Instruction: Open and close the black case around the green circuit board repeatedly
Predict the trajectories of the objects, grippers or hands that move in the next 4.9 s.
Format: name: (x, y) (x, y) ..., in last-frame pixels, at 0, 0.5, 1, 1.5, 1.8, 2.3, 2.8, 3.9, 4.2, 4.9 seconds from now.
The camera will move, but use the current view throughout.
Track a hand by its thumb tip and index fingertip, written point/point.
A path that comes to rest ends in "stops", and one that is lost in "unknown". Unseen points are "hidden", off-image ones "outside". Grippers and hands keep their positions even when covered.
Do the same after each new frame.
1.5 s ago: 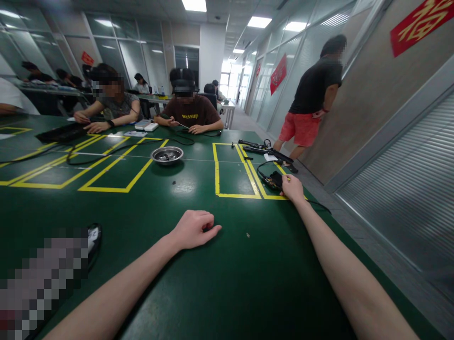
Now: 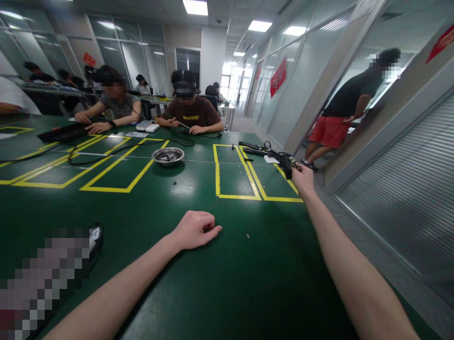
black case base half: (287, 168) (219, 208) (211, 231) (218, 240) stops
black case lid half: (286, 161) (218, 197) (214, 219) (214, 210) stops
green circuit board with power cord: (293, 166) (221, 198) (221, 227) (218, 221) (216, 224) (215, 223) (214, 220) (220, 234) (219, 235) (217, 237)
left hand: (218, 228)/(207, 234) (205, 207)/(203, 200) (216, 238)/(211, 228) (214, 236)/(215, 214) (205, 224)/(206, 220) (204, 225)/(200, 226) (204, 225)/(200, 224) (204, 240)/(193, 234) stops
right hand: (285, 164)/(282, 170) (220, 202)/(224, 204) (221, 231)/(216, 223) (222, 224)/(222, 218) (220, 231)/(216, 218) (220, 231)/(215, 213) (235, 221)/(235, 224) (239, 229)/(242, 232) (238, 230)/(241, 233) (232, 234)/(241, 243)

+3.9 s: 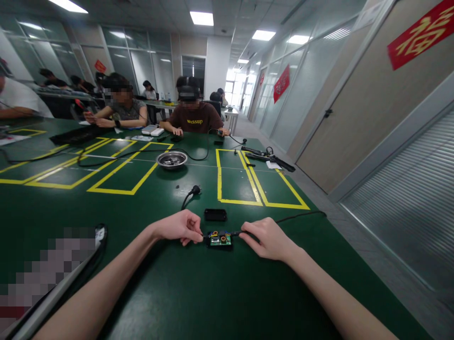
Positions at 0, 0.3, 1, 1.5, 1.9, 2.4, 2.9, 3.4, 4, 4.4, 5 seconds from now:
black case lid half: (216, 215) (216, 215) (216, 215) (216, 215) (216, 215) (216, 214) (219, 217) (220, 219) (219, 221) (219, 224) (220, 233)
left hand: (205, 244)/(195, 238) (206, 244)/(196, 238) (205, 242)/(195, 241) (203, 241)/(196, 240) (211, 237)/(202, 237) (208, 216)/(203, 219) (208, 213)/(207, 215) (209, 218)/(208, 218) (208, 221)/(205, 221) (208, 225)/(205, 223) (212, 232)/(205, 231)
right hand: (240, 235)/(243, 237) (239, 236)/(242, 238) (233, 239)/(242, 249) (231, 240)/(234, 245) (228, 236)/(233, 243) (232, 217)/(228, 220) (231, 218)/(230, 219) (231, 218)/(231, 219) (231, 221)/(231, 224) (231, 220)/(232, 226) (227, 240)/(234, 239)

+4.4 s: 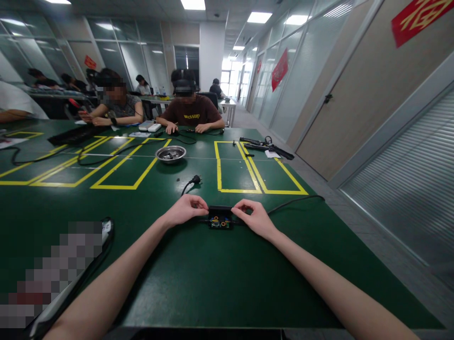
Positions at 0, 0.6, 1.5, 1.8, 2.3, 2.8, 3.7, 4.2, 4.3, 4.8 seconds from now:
black case base half: (220, 226) (221, 227) (224, 223) (221, 226) (218, 225) (222, 225) (230, 226) (223, 224) (225, 223) (231, 204)
black case lid half: (220, 212) (221, 219) (224, 218) (222, 219) (220, 218) (223, 219) (230, 219) (223, 217) (224, 218) (231, 199)
left hand: (210, 214)/(207, 213) (214, 220)/(207, 220) (226, 222)/(220, 220) (225, 228)/(224, 215) (220, 230)/(223, 209) (219, 218)/(220, 218) (226, 228)/(227, 214) (223, 229)/(223, 214) (222, 228)/(220, 216) (216, 215)/(222, 200)
right hand: (232, 208)/(234, 214) (229, 227)/(236, 226) (224, 226)/(219, 217) (223, 227)/(220, 217) (224, 228)/(220, 216) (224, 224)/(222, 218) (231, 211)/(232, 215) (230, 227)/(228, 227) (229, 229)/(228, 226) (236, 207)/(242, 206)

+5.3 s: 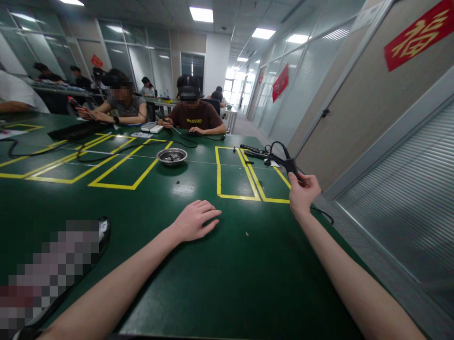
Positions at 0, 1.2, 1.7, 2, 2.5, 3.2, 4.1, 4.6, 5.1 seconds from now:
black case base half: (291, 169) (277, 187) (277, 187) (279, 187) (279, 188) (222, 214) (219, 243) (218, 239) (218, 239)
black case lid half: (291, 165) (280, 181) (280, 182) (280, 182) (281, 182) (221, 203) (221, 211) stops
green circuit board with power cord: hidden (277, 183) (277, 184) (278, 185) (281, 185) (223, 210) (218, 227) stops
left hand: (218, 221)/(222, 216) (216, 222)/(220, 218) (217, 222)/(219, 219) (217, 222)/(219, 219) (216, 222)/(219, 218) (214, 220)/(218, 205) (218, 242)/(221, 220) (216, 229)/(217, 214) (208, 223)/(204, 223)
right hand: (289, 173)/(295, 178) (281, 184)/(280, 181) (278, 186)/(281, 183) (274, 188)/(279, 188) (278, 188)/(282, 186) (226, 214)/(223, 215) (223, 226)/(222, 226) (226, 224)/(225, 219) (231, 222)/(235, 226)

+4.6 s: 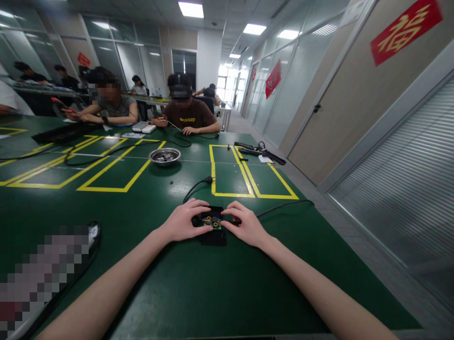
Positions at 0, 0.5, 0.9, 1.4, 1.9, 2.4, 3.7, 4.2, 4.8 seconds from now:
black case base half: (214, 239) (214, 239) (214, 239) (214, 239) (212, 234) (212, 229) (217, 230) stops
black case lid half: (214, 212) (214, 212) (214, 212) (214, 212) (214, 212) (214, 212) (217, 221) stops
green circuit board with power cord: (212, 223) (214, 223) (215, 220) (213, 233) (212, 230) (212, 226) hidden hidden hidden
left hand: (211, 228)/(212, 213) (203, 222)/(199, 223) (206, 221)/(196, 225) (207, 237)/(195, 235) (205, 231)/(193, 232) (204, 223)/(197, 225) (211, 233)/(212, 225) (213, 234)/(211, 229) (214, 225)/(212, 222)
right hand: (222, 222)/(221, 218) (226, 221)/(230, 224) (231, 219)/(231, 221) (228, 232)/(230, 234) (225, 229)/(228, 233) (224, 222)/(227, 227) (227, 233)/(221, 226) (224, 235)/(220, 227) (220, 234)/(223, 235)

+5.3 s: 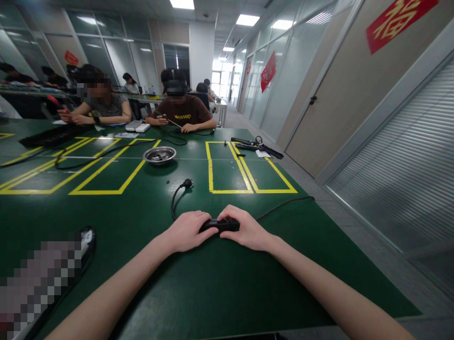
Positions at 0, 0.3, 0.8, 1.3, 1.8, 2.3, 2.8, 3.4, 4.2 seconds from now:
black case base half: (219, 228) (220, 228) (222, 230) (219, 229) (238, 193) (282, 155) (267, 176) (268, 177) (271, 178)
black case lid half: (219, 222) (220, 222) (222, 223) (218, 223) (238, 189) (282, 152) (267, 173) (271, 171) (273, 172)
left hand: (216, 230)/(208, 228) (218, 233)/(209, 230) (222, 237)/(217, 223) (218, 236)/(215, 229) (215, 232)/(224, 208) (218, 228)/(225, 209) (218, 228)/(224, 212) (219, 230)/(225, 216) (220, 232)/(223, 219)
right hand: (220, 235)/(217, 222) (221, 232)/(219, 225) (224, 216)/(221, 218) (222, 237)/(219, 230) (246, 191)/(246, 196) (282, 159)/(285, 162) (267, 179)/(270, 177) (275, 173)/(274, 173) (267, 178)/(272, 174)

